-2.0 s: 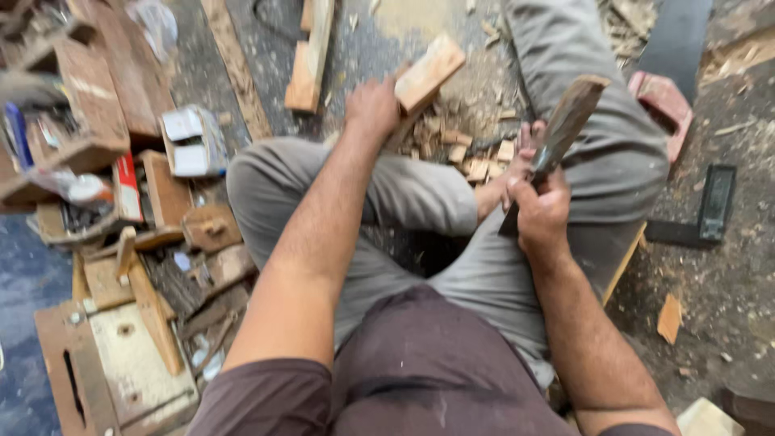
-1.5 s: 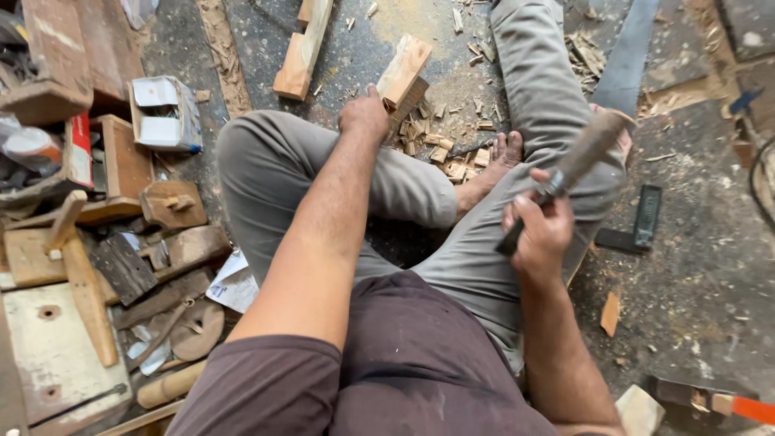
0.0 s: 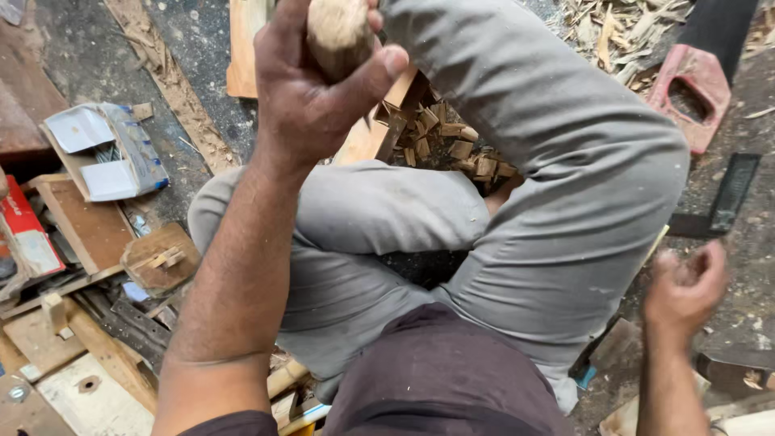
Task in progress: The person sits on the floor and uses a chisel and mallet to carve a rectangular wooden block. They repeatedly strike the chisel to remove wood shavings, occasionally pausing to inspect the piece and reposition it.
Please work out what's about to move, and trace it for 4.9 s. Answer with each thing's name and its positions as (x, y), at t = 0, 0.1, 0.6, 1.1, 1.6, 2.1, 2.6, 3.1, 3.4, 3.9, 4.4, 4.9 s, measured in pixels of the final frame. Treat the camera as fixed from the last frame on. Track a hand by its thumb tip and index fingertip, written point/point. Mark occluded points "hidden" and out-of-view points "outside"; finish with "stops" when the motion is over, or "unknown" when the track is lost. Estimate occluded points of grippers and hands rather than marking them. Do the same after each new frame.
wooden-handled chisel: (344, 46) (329, 54) (310, 97) (373, 58) (363, 82) (258, 91) (305, 167) (561, 95) (599, 65) (596, 37) outside outside
pale wooden mallet: (648, 409) (648, 409) (648, 409) (595, 349) (383, 107) (483, 86) (549, 72) (607, 83) (701, 135) (749, 216) (668, 228) (508, 154)
left hand: (380, 51)/outside (394, 50)/outside (385, 63)/(364, 59) (414, 56)/(398, 61) (403, 88)/(397, 68) (297, 63)/(250, 41) (414, 146)/(367, 89) (542, 148)/(558, 129) (557, 129)/(575, 103) (545, 107)/(556, 71) (536, 24)/(511, 7) (531, 9)/outside
right hand: (666, 255)/(705, 247) (612, 289)/(650, 275) (592, 293)/(626, 286) unknown

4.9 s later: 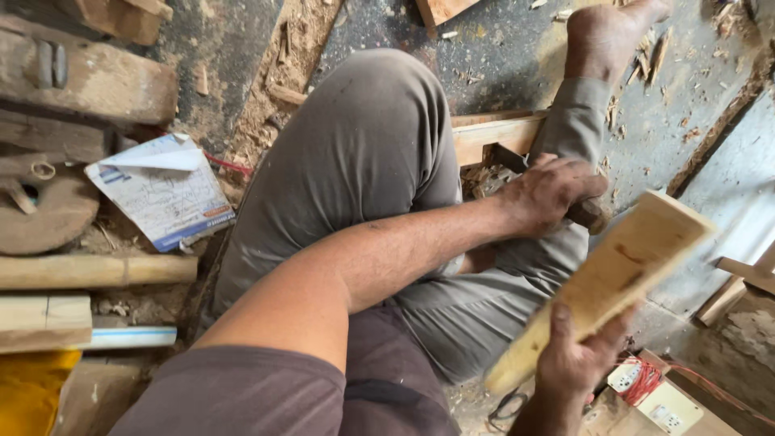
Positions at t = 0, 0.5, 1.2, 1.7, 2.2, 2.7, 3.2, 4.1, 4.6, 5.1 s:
wooden-handled chisel: (551, 188) (559, 178) (555, 172) (562, 161) (551, 333) (451, 278) (447, 314) hidden hidden hidden
pale wooden mallet: (605, 288) (665, 346) (618, 300) (624, 287) (590, 397) (518, 383) (433, 339) hidden hidden hidden
notched rectangular wooden block: (494, 138) (494, 138) (494, 138) (494, 138) (494, 138) (494, 138) (495, 109) (591, 161) (565, 185) (591, 104)
notched rectangular wooden block: (446, 8) (446, 8) (446, 8) (446, 8) (446, 8) (446, 8) (446, 8) (446, 8) outside outside
left hand: (588, 202)/(604, 189) (585, 196)/(607, 178) (590, 185)/(604, 162) (595, 173)/(597, 150) (600, 410)/(614, 365) (514, 323)/(541, 298) (439, 107)/(459, 64) (520, 194)/(548, 176) (480, 6)/outside outside
right hand: (568, 318)/(652, 327) (578, 328)/(660, 355) (569, 316)/(652, 323) (544, 296)/(628, 301) (530, 376)/(567, 355) (466, 384)/(486, 367) (422, 329)/(424, 335) (504, 284)/(533, 269) (500, 213)/(503, 202) (518, 157)/(543, 151)

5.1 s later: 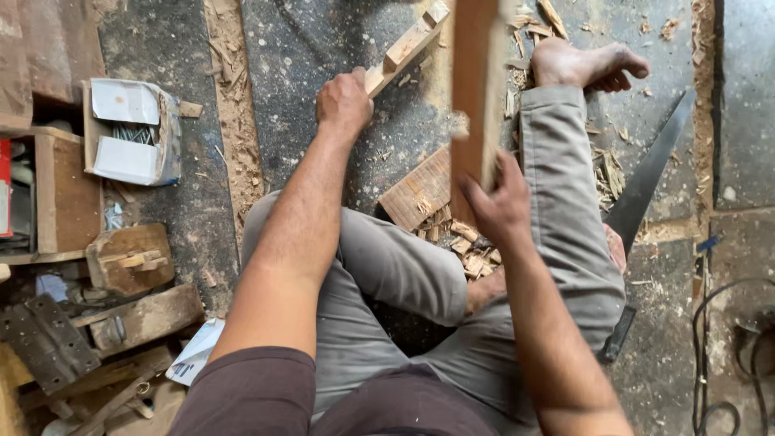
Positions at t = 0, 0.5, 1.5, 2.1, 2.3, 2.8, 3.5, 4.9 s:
notched rectangular wooden block: (477, 109) (407, 70) (415, 70) (421, 67) (425, 50) (382, 116) (437, 71) (432, 80)
notched rectangular wooden block: (394, 61) (422, 88) (437, 82) (438, 83) (434, 64) (391, 120) (451, 84) (418, 100)
left hand: (360, 94)/(359, 86) (384, 119)/(383, 110) (401, 111)/(401, 107) (413, 97)/(404, 95) (402, 82)/(393, 75) (380, 73)/(377, 75) (372, 76)/(364, 64) (408, 105)/(403, 82)
right hand: (463, 180)/(487, 158) (437, 124)/(442, 78) (449, 127)/(448, 82) (471, 121)/(456, 74) (472, 112)/(459, 65) (421, 151)/(411, 119) (489, 120)/(483, 70) (504, 401)/(545, 392)

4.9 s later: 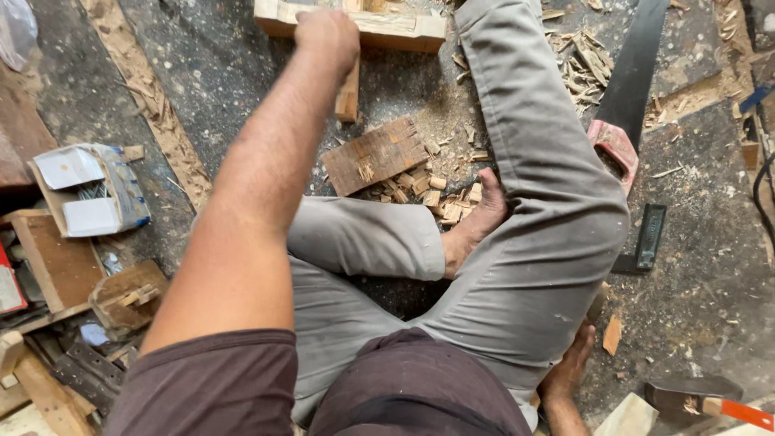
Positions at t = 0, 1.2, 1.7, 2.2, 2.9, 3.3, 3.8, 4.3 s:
pale wooden mallet: hidden hidden (660, 326) (420, 60) (439, 96) (432, 124) (534, 119) (611, 220)
notched rectangular wooden block: (354, 27) (357, 23) (355, 26) (362, 21) (354, 22) outside (402, 106) (389, 109)
notched rectangular wooden block: (349, 55) (349, 53) (350, 43) (363, 37) (357, 33) (346, 33) stops
left hand: (344, 63)/(332, 41) (348, 64)/(385, 20) (309, 20)/outside (331, 17)/outside (312, 16)/outside outside (361, 152)/(352, 104) (369, 172)/(335, 118)
right hand: (547, 336)/(589, 317) (551, 337)/(589, 315) (614, 348)/(643, 338) (453, 130)/(454, 60) (443, 181)/(468, 121) (436, 182)/(460, 122) (507, 132)/(575, 91) (567, 261)/(616, 217)

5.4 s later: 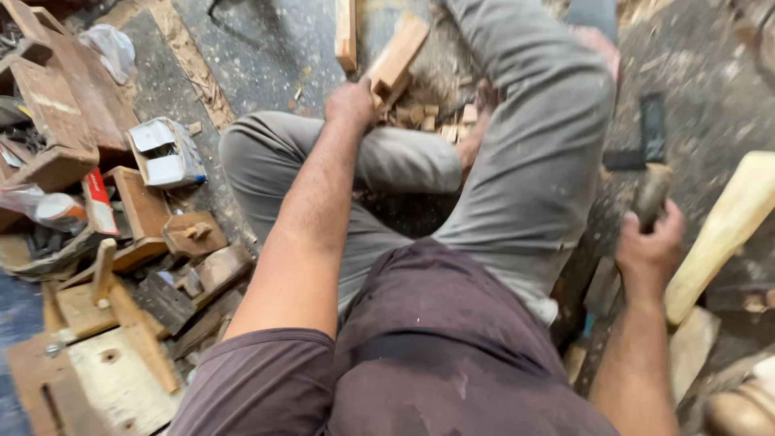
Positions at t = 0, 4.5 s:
pale wooden mallet: (723, 236) (415, 53)
left hand: (371, 101)/(367, 88) (407, 42)/(401, 28)
right hand: (632, 211)/(674, 196) (401, 64)/outside

